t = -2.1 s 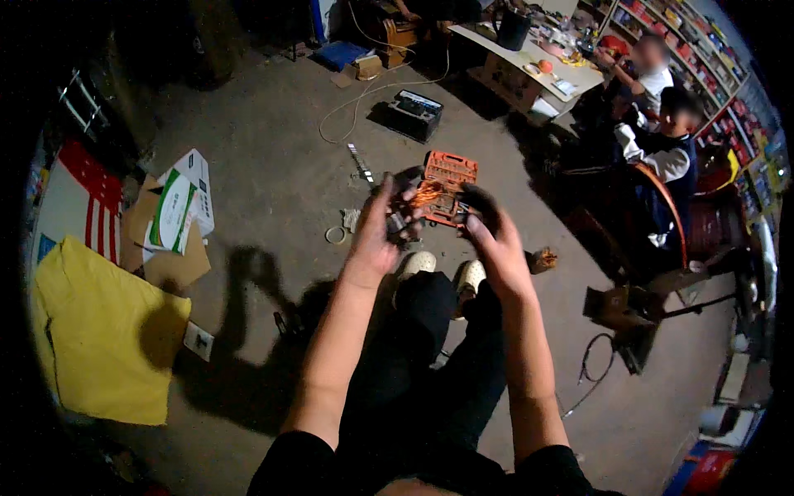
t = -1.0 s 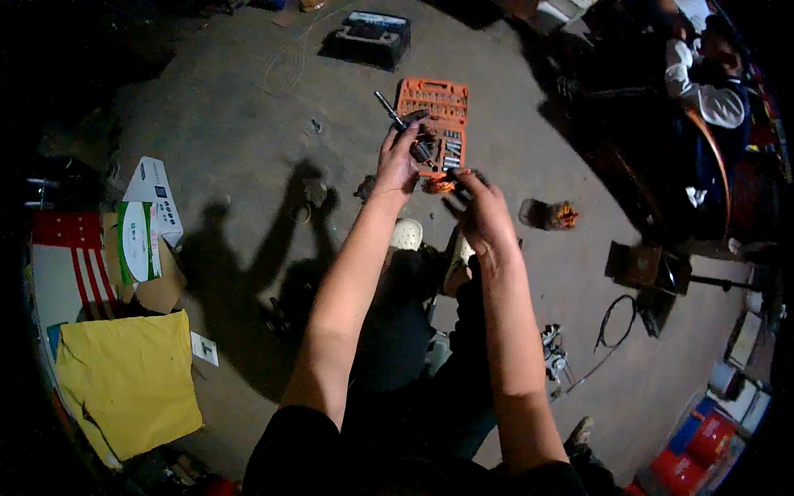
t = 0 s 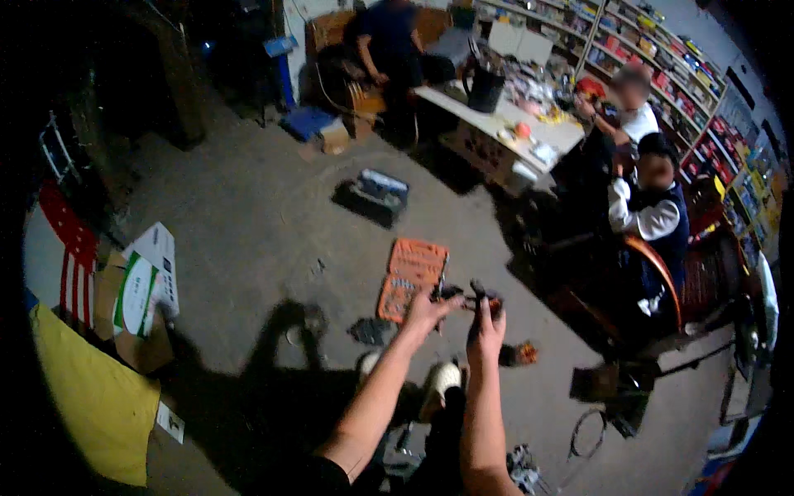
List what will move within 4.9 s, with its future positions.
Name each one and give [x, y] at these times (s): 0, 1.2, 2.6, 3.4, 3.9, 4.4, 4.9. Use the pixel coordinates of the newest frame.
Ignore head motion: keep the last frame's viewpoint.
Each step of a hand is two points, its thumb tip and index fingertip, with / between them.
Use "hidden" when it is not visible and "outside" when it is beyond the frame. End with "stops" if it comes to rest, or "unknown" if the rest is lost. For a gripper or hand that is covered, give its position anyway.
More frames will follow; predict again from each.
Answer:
metal motor armature with shaft: [437, 299] [419, 292] [415, 283] [415, 287] [431, 297] [411, 288] [436, 299]
copper wire coil: [489, 304] [447, 307] [443, 280] [448, 285] [459, 309] [445, 291] [462, 320]
left hand: [460, 297]/[450, 294] [437, 294]/[429, 292] [429, 279]/[423, 283] [433, 283]/[429, 289] [451, 300]/[447, 304] [430, 283]/[429, 291] [451, 310]/[446, 311]
right hand: [486, 300]/[486, 293] [442, 328]/[447, 325] [449, 326]/[450, 316] [456, 320]/[467, 299] [467, 313]/[472, 303] [440, 331]/[455, 302] [479, 311]/[480, 307]

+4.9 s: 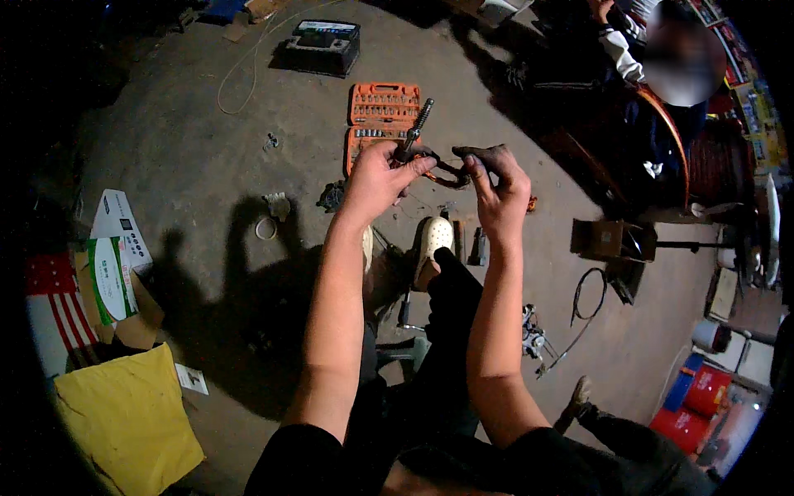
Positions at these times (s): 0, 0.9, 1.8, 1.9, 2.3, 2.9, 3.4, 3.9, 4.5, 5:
metal motor armature with shaft: [406, 149] [405, 148] [400, 147] [391, 146] [397, 146] [418, 158] [421, 188] hidden hidden hidden
copper wire coil: [448, 174] [437, 172] [454, 171] [448, 166] [441, 143] [467, 143] [480, 145] [452, 146] [449, 145] [443, 145]
left hand: [430, 161]/[422, 163] [424, 161]/[418, 157] [430, 152]/[426, 153] [422, 146]/[418, 147] [433, 147]/[424, 145] [446, 171]/[436, 165] [429, 196]/[423, 185] [438, 153]/[441, 165] [448, 156]/[446, 155] [436, 155]/[435, 148]
right hand: [472, 159]/[471, 154] [444, 174]/[451, 166] [459, 153]/[448, 152] [467, 151]/[454, 151] [459, 154]/[461, 156] [483, 149]/[482, 156] [493, 148]/[489, 150] [469, 149]/[466, 155] [468, 151]/[470, 155] [455, 158]/[463, 145]

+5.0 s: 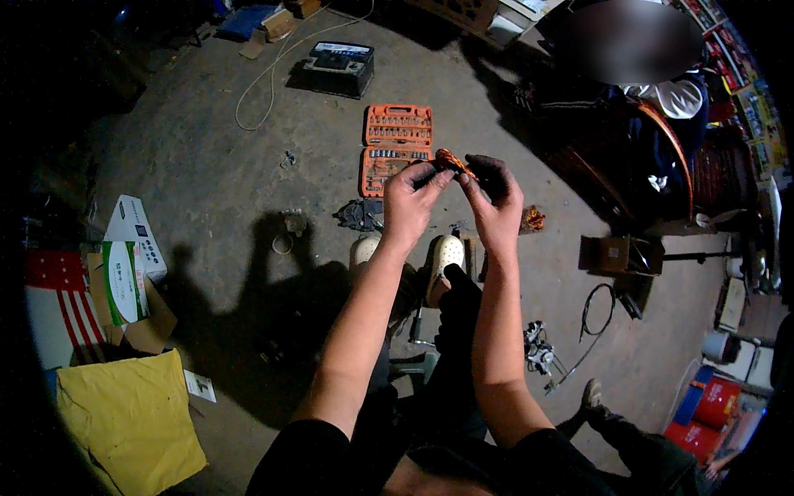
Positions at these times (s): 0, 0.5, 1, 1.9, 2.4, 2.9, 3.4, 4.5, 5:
copper wire coil: [454, 165] [452, 164] [456, 167] [458, 184] [458, 182] [442, 170] [460, 176] [478, 264] [510, 255]
left hand: [448, 174]/[447, 168] [447, 173]/[445, 166] [452, 176]/[448, 170] [448, 180]/[453, 169] [445, 173]/[448, 164] [439, 166]/[439, 168] [444, 182]/[448, 171] [430, 258]/[436, 251] [468, 290]/[466, 282]
right hand: [466, 177]/[472, 165] [462, 177]/[470, 166] [473, 174]/[470, 172] [474, 177]/[466, 183] [470, 172]/[461, 173] [459, 173]/[458, 178] [474, 179]/[461, 175] [492, 265]/[484, 268] [524, 262]/[514, 264]

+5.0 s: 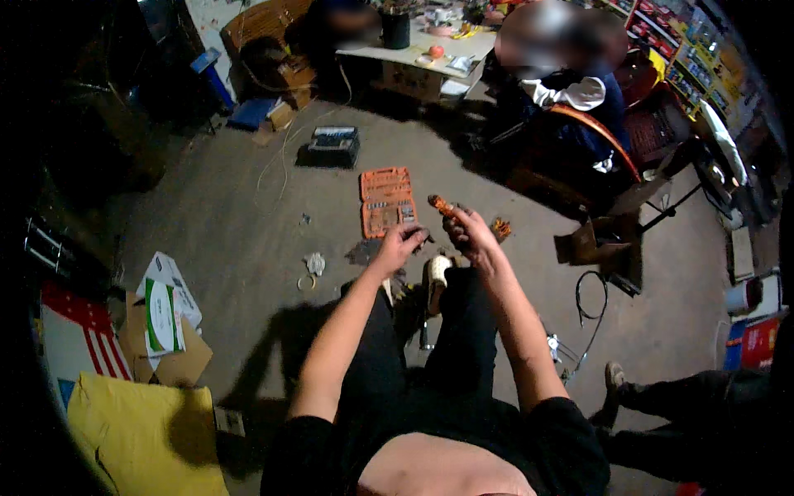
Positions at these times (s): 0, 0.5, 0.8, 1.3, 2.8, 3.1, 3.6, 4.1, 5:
copper wire coil: [443, 207] [439, 214] [442, 247] [437, 249] [432, 260] [430, 210] [443, 214] [446, 223] [447, 249]
left hand: [424, 233]/[426, 235] [430, 242]/[433, 235] [412, 237]/[412, 239] [424, 254]/[421, 253] [405, 234]/[406, 235] [408, 229]/[412, 231] [425, 222]/[423, 223] [431, 235]/[429, 236] [431, 253]/[431, 253]
right hand: [452, 209]/[447, 212] [445, 215]/[447, 223] [436, 250]/[448, 244] [434, 248]/[443, 241] [434, 255]/[441, 252] [439, 202]/[435, 212] [454, 206]/[457, 211] [448, 217]/[456, 221] [446, 244]/[457, 245]

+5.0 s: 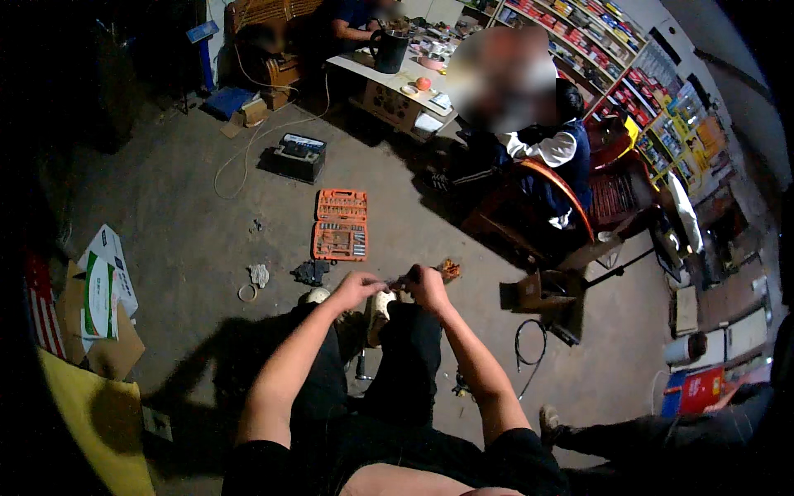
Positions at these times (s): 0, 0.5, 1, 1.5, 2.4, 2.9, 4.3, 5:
copper wire coil: [399, 285] [408, 290] [408, 262] [401, 266] [390, 313] [393, 315] [381, 265] [385, 263]
left hand: [384, 287]/[383, 287] [372, 282]/[371, 283] [390, 291]/[388, 289] [387, 287]/[389, 272] [370, 270]/[371, 272] [367, 281]/[367, 281] [375, 250]/[373, 250] [365, 234]/[367, 233]
right hand: [399, 280]/[409, 283] [411, 276]/[410, 282] [415, 254]/[415, 261] [412, 260]/[412, 265] [393, 302]/[399, 297] [392, 303]/[396, 297] [386, 259]/[392, 256] [388, 248]/[389, 247]

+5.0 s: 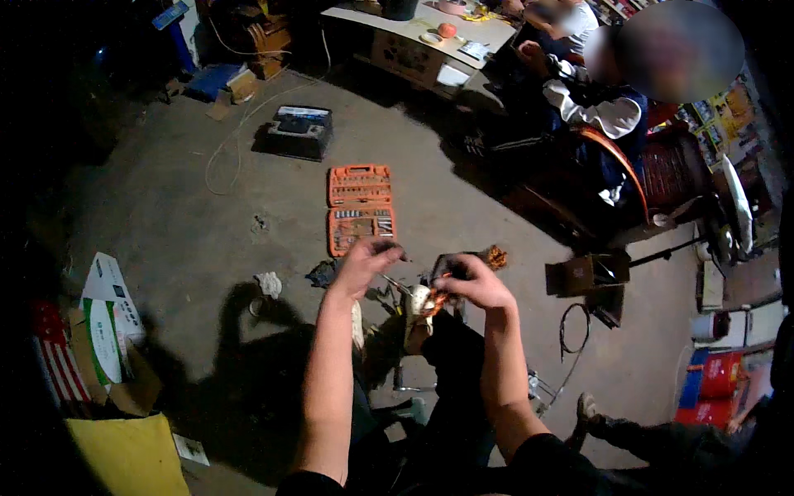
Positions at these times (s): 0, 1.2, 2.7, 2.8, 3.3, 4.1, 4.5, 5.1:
metal motor armature with shaft: hidden [396, 269] hidden hidden hidden hidden hidden [389, 237]
copper wire coil: [435, 299] [453, 257] [445, 221] [460, 213] [444, 270] [430, 218] [473, 219] [438, 246]
left hand: [404, 256]/[406, 252] [414, 232]/[414, 230] [426, 239]/[410, 216] [435, 258]/[433, 241] [404, 239]/[406, 233] [417, 244]/[409, 227] [438, 263]/[435, 247] [403, 245]/[399, 234]
right hand: [441, 280]/[439, 273] [469, 250]/[476, 251] [466, 221]/[463, 225] [480, 216]/[474, 220] [455, 261]/[463, 255] [451, 216]/[451, 221] [478, 213]/[473, 214] [443, 242]/[451, 238]

